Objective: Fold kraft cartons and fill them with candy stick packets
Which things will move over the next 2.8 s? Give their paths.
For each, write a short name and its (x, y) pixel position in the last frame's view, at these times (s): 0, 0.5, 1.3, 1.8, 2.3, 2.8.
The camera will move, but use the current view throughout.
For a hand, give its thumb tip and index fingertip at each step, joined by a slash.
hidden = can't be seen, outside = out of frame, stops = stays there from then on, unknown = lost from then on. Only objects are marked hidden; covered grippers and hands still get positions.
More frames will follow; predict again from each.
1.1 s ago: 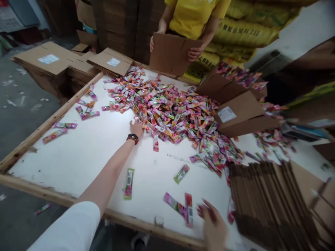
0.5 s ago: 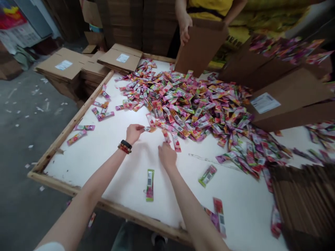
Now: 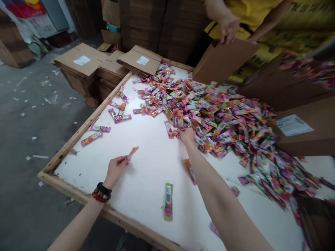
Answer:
left hand: (126, 159)/(128, 156) (167, 136)/(169, 127) (171, 137)/(173, 138) (180, 136)/(185, 131) (177, 147)/(182, 143) (193, 248)/(199, 229)
right hand: (178, 129)/(179, 130) (178, 126)/(175, 123) (199, 153)/(196, 153) (191, 150)/(190, 146) unknown

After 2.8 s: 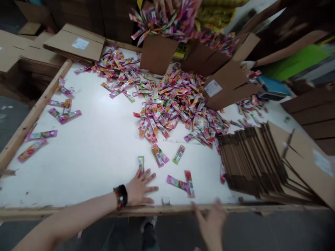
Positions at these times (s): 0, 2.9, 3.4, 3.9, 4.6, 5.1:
small bunch of candy stick packets: hidden (63, 206) (59, 200) (95, 199) (102, 158) hidden
left hand: (154, 202)/(160, 187) (65, 227)/(63, 225) (60, 205)/(60, 202) (62, 203)/(66, 204) outside/(80, 226) outside

